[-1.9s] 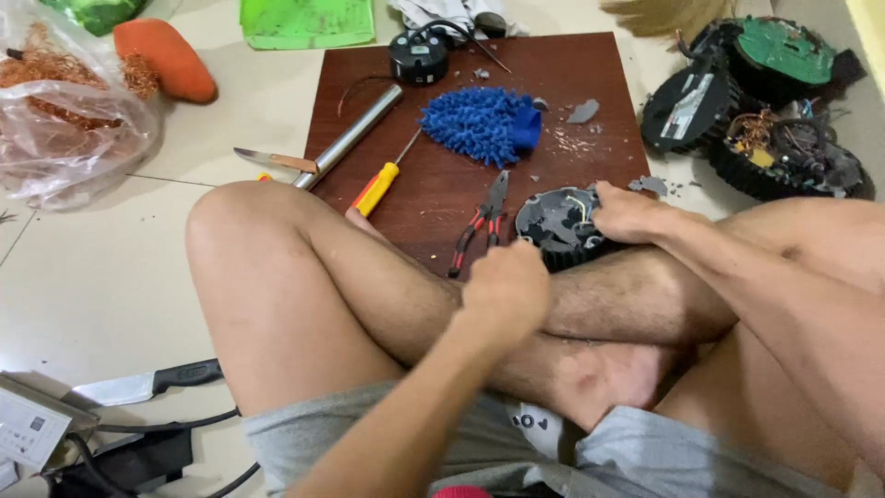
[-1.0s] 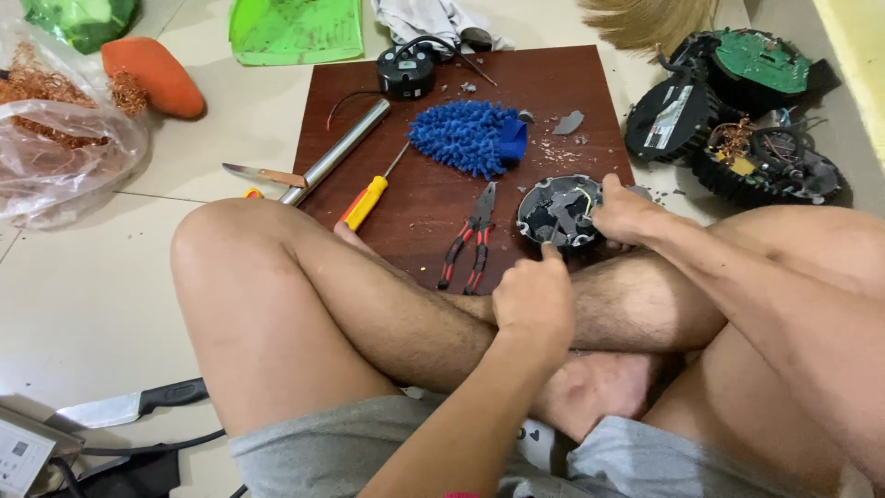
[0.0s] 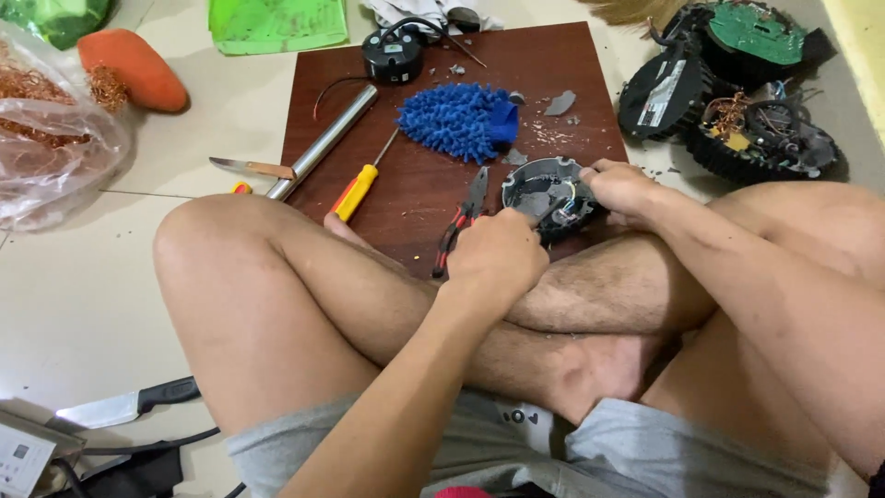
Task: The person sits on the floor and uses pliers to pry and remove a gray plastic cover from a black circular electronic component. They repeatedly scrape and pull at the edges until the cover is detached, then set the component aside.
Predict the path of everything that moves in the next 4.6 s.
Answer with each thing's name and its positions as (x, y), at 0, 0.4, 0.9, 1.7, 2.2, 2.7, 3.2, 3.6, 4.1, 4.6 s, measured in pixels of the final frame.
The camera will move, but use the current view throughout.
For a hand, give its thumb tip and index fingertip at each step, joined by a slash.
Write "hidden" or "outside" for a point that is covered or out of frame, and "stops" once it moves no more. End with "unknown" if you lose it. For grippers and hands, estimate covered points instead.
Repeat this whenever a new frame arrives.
round black finned housing: (549, 198) (543, 212) (549, 206) (547, 205) (544, 207) (536, 214) (541, 216) (544, 217) (540, 220) (542, 226)
long metal screwdriver: (541, 221) (545, 223) (553, 238) (549, 225) (536, 233) (538, 235) (533, 237) (530, 239) (525, 241) (538, 241)
left hand: (527, 244)/(535, 248) (534, 248)/(536, 246) (549, 254)/(551, 250) (542, 240)/(547, 232) (522, 259)/(531, 256) (528, 249)/(522, 251) (518, 258)/(518, 258) (519, 258)/(523, 260) (504, 265)/(511, 266) (527, 262)/(535, 263)
right hand: (581, 171)/(591, 170) (569, 185)/(568, 183) (574, 192)/(584, 175) (572, 187)/(581, 193) (583, 190)/(579, 184) (551, 212)/(566, 209) (564, 203)/(583, 204) (606, 142)/(627, 140) (567, 206)/(569, 185) (579, 216)/(581, 202)

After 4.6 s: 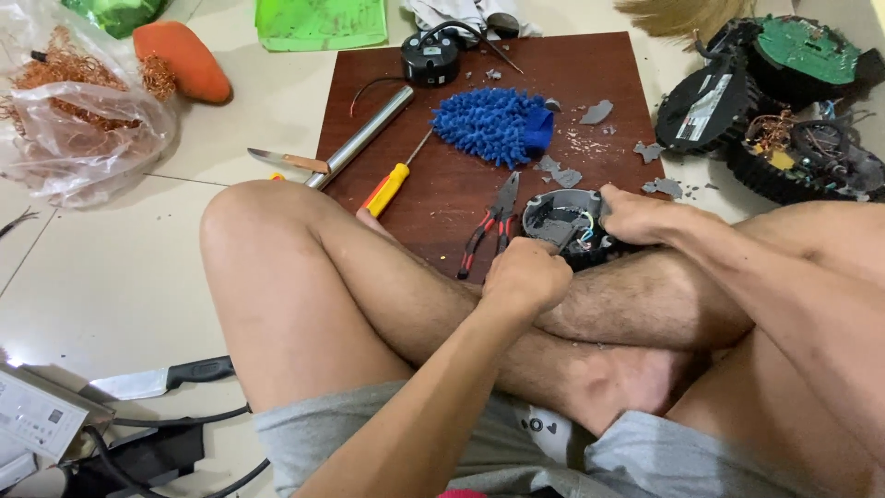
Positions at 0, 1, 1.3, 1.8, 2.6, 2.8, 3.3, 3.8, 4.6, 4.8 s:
long metal screwdriver: (564, 242) (556, 245) (558, 247) (545, 246) (542, 242) (527, 242) (538, 244) (541, 248) stops
left hand: (553, 262)/(560, 264) (533, 259)/(522, 261) (544, 259)/(550, 263) (535, 245)/(537, 249) (528, 247)/(535, 245) (523, 232)/(518, 239) (529, 263)/(540, 258) (524, 266)/(534, 266) (525, 266)/(538, 259) (527, 266)/(538, 259)
right hand: (605, 219)/(608, 205) (592, 222)/(595, 212) (605, 227)/(605, 217) (602, 218)/(600, 212) (606, 220)/(606, 214) (611, 218)/(607, 211) (583, 219)/(577, 192) (585, 217)/(584, 206) (591, 216)/(580, 203) (584, 213)/(584, 203)

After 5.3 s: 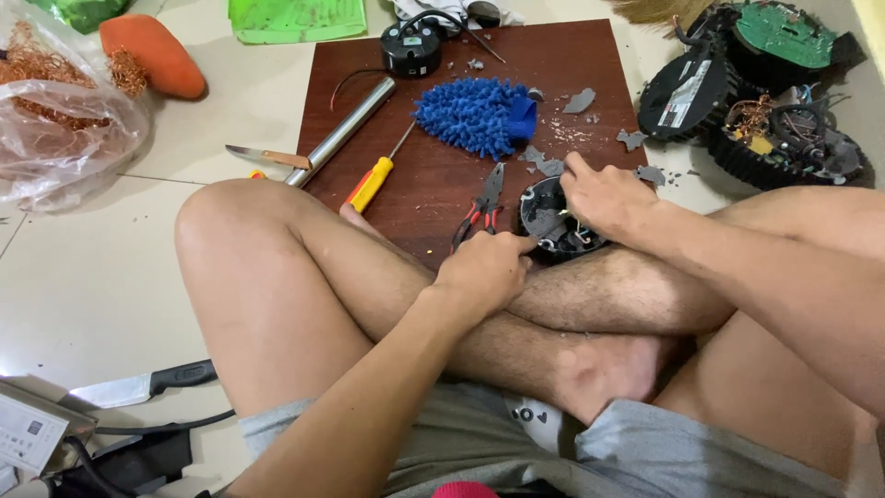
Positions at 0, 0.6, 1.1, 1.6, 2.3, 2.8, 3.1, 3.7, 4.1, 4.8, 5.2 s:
elongated gray fragment: hidden hidden (549, 206) (549, 206) (558, 200) (602, 157) stops
left hand: (522, 263)/(534, 255) (521, 260)/(530, 248) (510, 252)/(504, 251) (524, 286)/(526, 278) (513, 259)/(522, 253) (513, 260)/(523, 253) (520, 260)/(533, 253) (545, 252)/(550, 255) (524, 255)/(530, 247) (544, 261)/(548, 264) (524, 259)/(534, 252)
right hand: (583, 194)/(582, 186) (573, 185)/(588, 178) (590, 192)/(595, 179) (599, 194)/(614, 183) (579, 188)/(568, 182) (593, 186)/(604, 182) (581, 163)/(599, 175) (574, 177)/(586, 196) (578, 176)/(585, 190) (587, 169)/(593, 182) (581, 182)/(591, 188)

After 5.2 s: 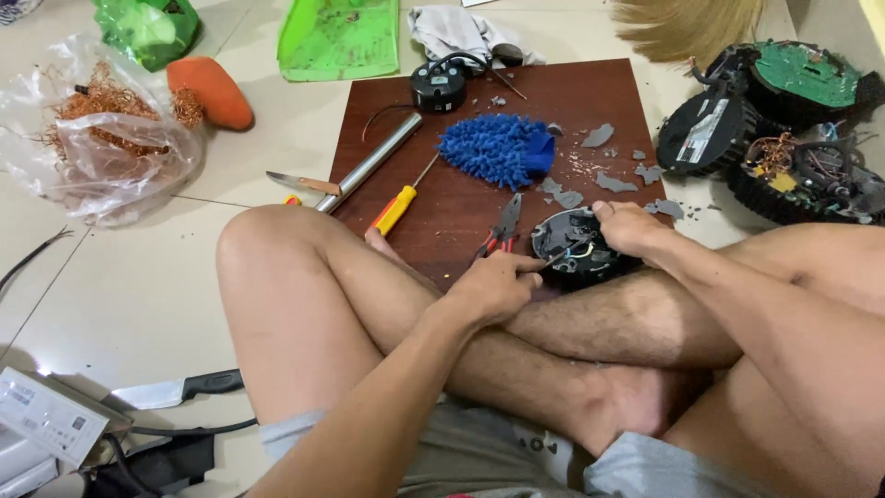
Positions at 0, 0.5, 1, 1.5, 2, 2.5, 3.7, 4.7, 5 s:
long metal screwdriver: (550, 261) (570, 259) (551, 257) (537, 254) (523, 251) (524, 261) (539, 259) stops
left hand: (536, 277)/(546, 270) (575, 281)/(581, 278) (539, 278)/(541, 276) (532, 276)/(519, 274) (506, 269)/(515, 274) (510, 269)/(518, 267) (523, 287)/(529, 274) (524, 274)/(531, 266) (528, 277)/(532, 265)
right hand: (594, 202)/(605, 208) (597, 191)/(607, 198) (598, 196)/(614, 206) (604, 195)/(607, 209) (588, 201)/(597, 210) (581, 199)/(585, 208) (594, 197)/(595, 202) (565, 239)/(583, 232) (574, 243)/(592, 242)

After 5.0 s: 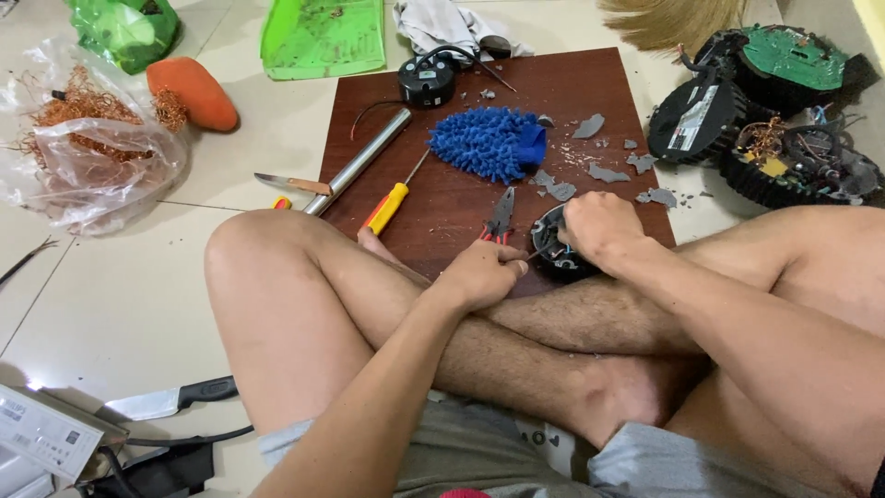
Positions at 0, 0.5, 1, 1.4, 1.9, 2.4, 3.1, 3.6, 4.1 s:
round black finned housing: (574, 241) (576, 243) (572, 235) (572, 235) (572, 235) (565, 227) (587, 224) (579, 228) (587, 225)
long metal screwdriver: (532, 256) (534, 255) (532, 252) (531, 253) (530, 253) (513, 230) (489, 196) stops
left hand: (522, 270)/(525, 258) (522, 271)/(527, 260) (519, 267)/(525, 259) (515, 269)/(527, 263) (512, 270)/(521, 259) (528, 265)/(518, 262) (488, 219)/(492, 248) (488, 210)/(492, 234) (490, 217)/(494, 236)
right hand: (567, 235)/(586, 233) (577, 227)/(580, 233) (598, 179)/(611, 142) (570, 231)/(560, 210) (591, 181)/(616, 169) (587, 214)/(577, 190) (556, 203)/(579, 201) (556, 238)/(548, 229) (583, 155)/(589, 157)

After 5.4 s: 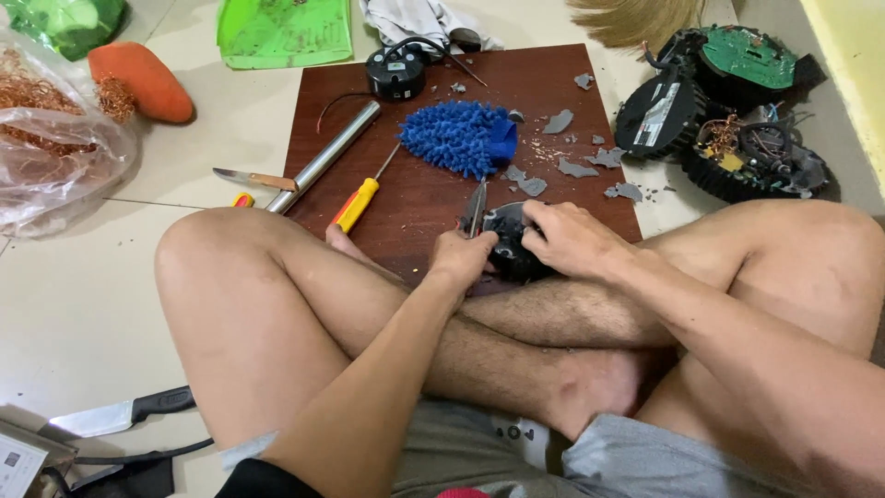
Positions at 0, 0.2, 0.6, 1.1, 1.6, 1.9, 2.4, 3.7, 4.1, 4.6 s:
round black finned housing: (523, 241) (524, 238) (522, 233) (517, 232) (517, 232) (517, 232) (517, 232) (517, 232) (517, 232) (535, 224)
long metal screwdriver: (474, 214) (470, 215) (466, 215) (471, 178) (517, 218) (529, 235) (544, 247) (524, 209) (499, 212) (488, 255)
black round plate with holes: (512, 230) (527, 227) (557, 185) (553, 181) (559, 201) (550, 189) (551, 184) (633, 151) (750, 149) (750, 149)
left hand: (494, 240)/(483, 247) (494, 249)/(480, 253) (491, 249)/(477, 251) (470, 212)/(482, 232) (506, 253)/(499, 266) (517, 266)/(505, 274) (529, 273)/(518, 279) (509, 249)/(502, 262) (491, 254)/(493, 253) (472, 272)/(479, 275)
right hand: (530, 237)/(531, 237) (547, 206)/(543, 206) (589, 160)/(600, 153) (602, 162)/(580, 171) (594, 170)/(591, 180) (594, 165)/(586, 174) (600, 160)/(583, 172) (636, 136)/(643, 131) (671, 156)/(709, 162) (573, 204)/(571, 187)

